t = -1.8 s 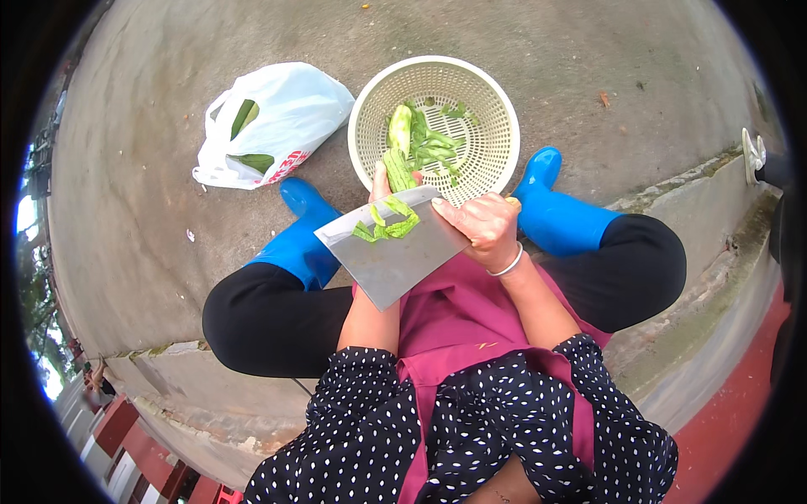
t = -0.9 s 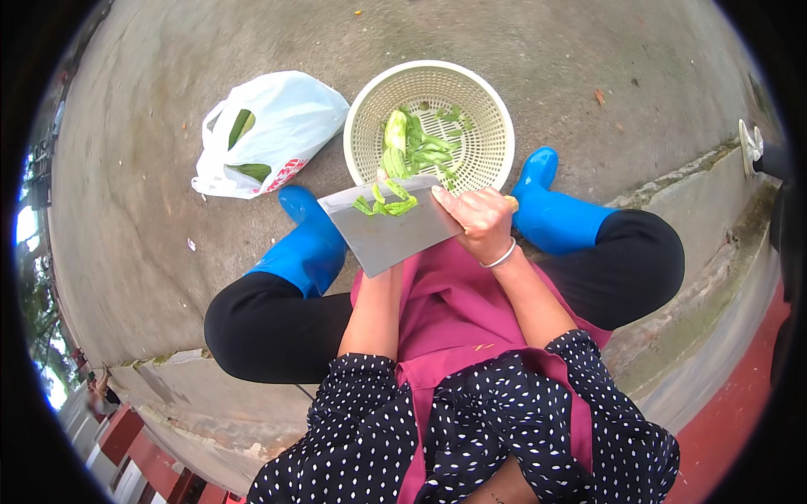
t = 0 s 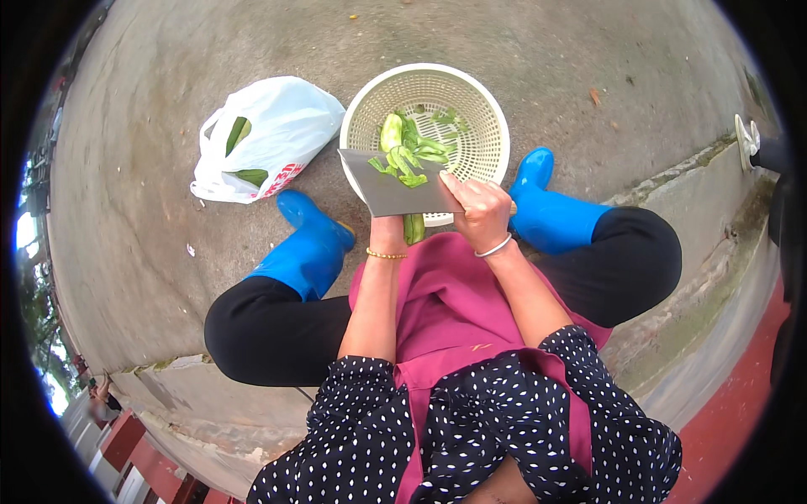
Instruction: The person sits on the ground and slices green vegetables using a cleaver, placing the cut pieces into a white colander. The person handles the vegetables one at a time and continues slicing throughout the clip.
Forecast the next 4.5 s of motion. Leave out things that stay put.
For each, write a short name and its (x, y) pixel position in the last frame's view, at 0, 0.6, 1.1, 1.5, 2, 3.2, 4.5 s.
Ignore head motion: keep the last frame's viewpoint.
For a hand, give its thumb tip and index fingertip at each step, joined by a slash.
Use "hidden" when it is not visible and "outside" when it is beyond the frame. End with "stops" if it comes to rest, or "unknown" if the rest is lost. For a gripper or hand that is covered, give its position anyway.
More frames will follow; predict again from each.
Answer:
steel cleaver: (401, 185) (382, 274) (380, 266) (395, 199) (381, 268) (385, 241) (418, 152)
long green ridged gourd: (412, 224) (379, 186) (386, 189) (387, 165) (383, 186) (383, 178) (394, 182)
left hand: (386, 178)/(397, 168) (346, 173)/(380, 163) (355, 186)/(379, 176) (359, 175)/(380, 166) (352, 172)/(385, 171) (351, 169)/(378, 162) (366, 165)/(386, 152)
right hand: (447, 186)/(445, 177) (431, 235)/(422, 223) (431, 232)/(418, 218) (444, 202)/(439, 191) (430, 231)/(421, 220) (436, 214)/(427, 200) (451, 185)/(450, 171)

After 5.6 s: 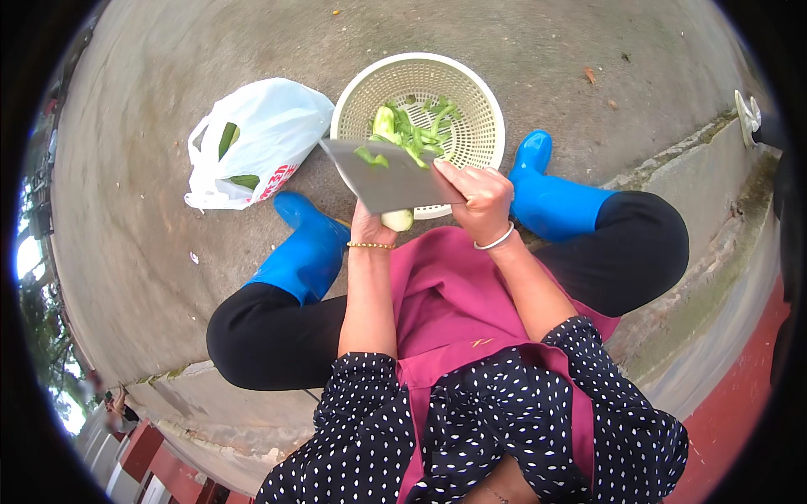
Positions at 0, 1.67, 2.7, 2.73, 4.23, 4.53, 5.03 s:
steel cleaver: (393, 176) (375, 247) (384, 212) (386, 208) (371, 271) stops
long green ridged gourd: (397, 217) (364, 164) (380, 159) (381, 157) (367, 181) (369, 183) (367, 187)
left hand: (367, 175)/(383, 160) (343, 172)/(357, 158) (366, 181)/(378, 169) (372, 181)/(384, 169) (323, 181)/(363, 170) (325, 183)/(364, 172) (325, 183)/(365, 176)
right hand: (445, 181)/(441, 163) (425, 211)/(413, 199) (436, 187)/(428, 174) (438, 184)/(430, 171) (428, 237)/(408, 222) stops

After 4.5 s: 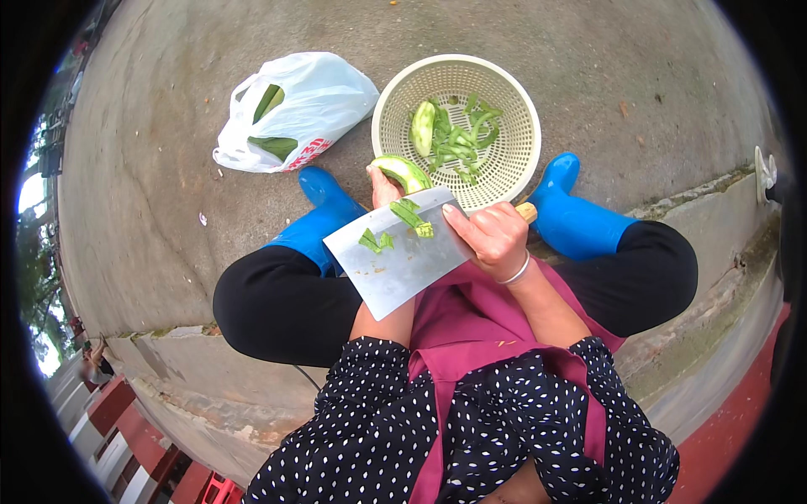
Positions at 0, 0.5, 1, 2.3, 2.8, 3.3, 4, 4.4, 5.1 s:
steel cleaver: (400, 252) (400, 250) (408, 238) (430, 183) (415, 221) (431, 179) (481, 124) (487, 130) (470, 130)
long green ridged gourd: (403, 171) (402, 175) (402, 173) (423, 209) (411, 159) (427, 217) (446, 184) (446, 185) (434, 159)
left hand: (360, 163)/(401, 160) (361, 164)/(401, 164) (364, 162)/(402, 164) (385, 164)/(405, 156) (382, 162)/(408, 157) (403, 166)/(423, 160) (430, 164)/(453, 160) (450, 171)/(452, 157) (420, 152)/(419, 136)
right hand: (460, 229)/(449, 208) (459, 226)/(448, 207) (463, 216)/(453, 199) (474, 193)/(471, 182) (465, 201)/(460, 187) (476, 186)/(474, 173) (496, 171)/(496, 160) (495, 174)/(498, 159) (489, 178)/(493, 164)

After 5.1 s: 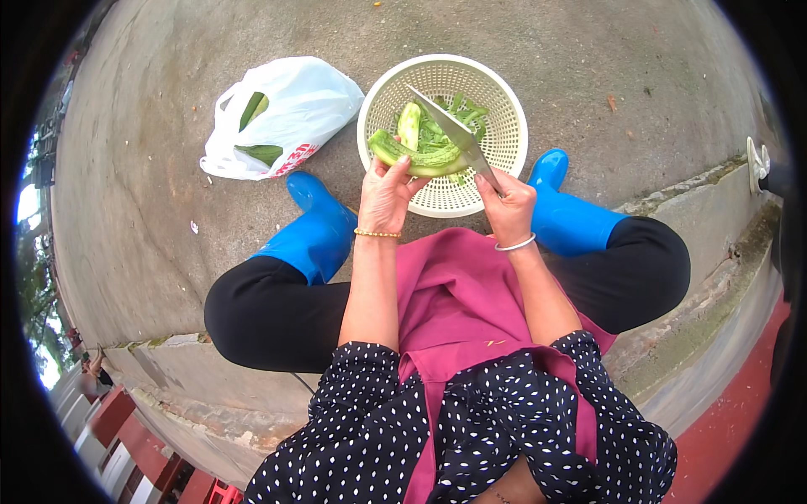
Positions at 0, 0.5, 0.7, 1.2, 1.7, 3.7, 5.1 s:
steel cleaver: (454, 131) (485, 115) (510, 116) (429, 155) (449, 154) (418, 159) (393, 216)
long green ridged gourd: (419, 161) (448, 170) (465, 182) (433, 159) (422, 164) (390, 183) (396, 163)
left hand: (404, 155)/(403, 138) (448, 185)/(435, 159) (451, 189)/(456, 176) (432, 176)/(434, 176) (417, 170)/(425, 161) (357, 165)/(378, 153) (372, 166)/(392, 158)
right hand: (475, 178)/(478, 164) (480, 163)/(483, 161) (491, 161)/(488, 160) (464, 182)/(465, 169) (467, 182)/(468, 178) (454, 189)/(454, 175) (449, 203)/(441, 188)

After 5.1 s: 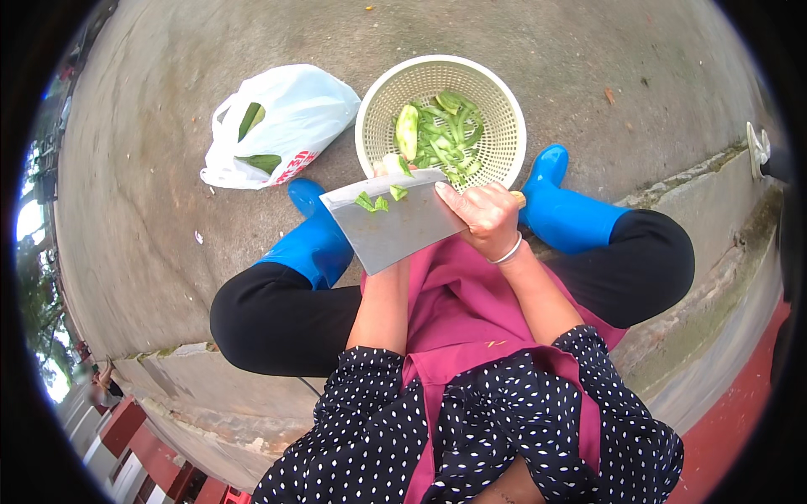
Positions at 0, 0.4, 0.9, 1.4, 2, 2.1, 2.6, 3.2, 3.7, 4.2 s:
steel cleaver: (393, 219) (432, 147) (381, 266) (379, 262) (405, 209) (386, 253) (384, 244) (389, 232) (394, 208) (383, 257)
left hand: (372, 171)/(391, 161) (357, 155)/(388, 147) (366, 155)/(392, 151) (373, 158)/(403, 164) (365, 165)/(389, 162) (364, 164)/(393, 166) (367, 161)/(398, 163) (366, 175)/(382, 162) (368, 171)/(385, 158) (348, 150)/(383, 142)
right hand: (448, 204)/(440, 189) (468, 185)/(466, 171) (441, 236)/(426, 219) (441, 233)/(425, 216) (457, 204)/(451, 190) (446, 221)/(435, 205) (444, 221)/(431, 204) (450, 209)/(439, 191) (453, 194)/(446, 178) (444, 224)/(434, 208)

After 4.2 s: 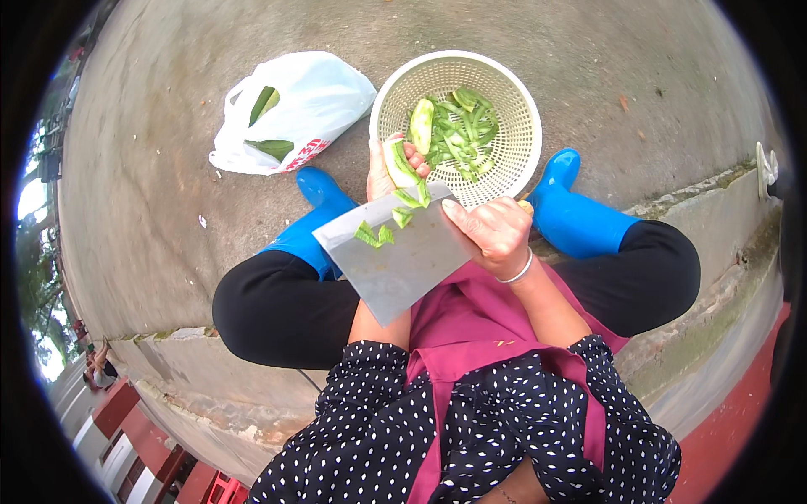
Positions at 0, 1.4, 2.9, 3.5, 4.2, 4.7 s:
steel cleaver: (395, 251) (397, 254) (452, 134) (386, 264) (437, 168) (395, 257)
left hand: (363, 140)/(398, 134) (362, 148)/(390, 142) (370, 149)/(399, 144) (355, 149)/(391, 144) (364, 158)/(389, 145) (362, 149)/(400, 148)
right hand: (458, 221)/(449, 204) (458, 223)/(447, 205) (481, 184)/(484, 165) (449, 235)/(439, 217) (478, 194)/(475, 175) (457, 225)/(448, 207)

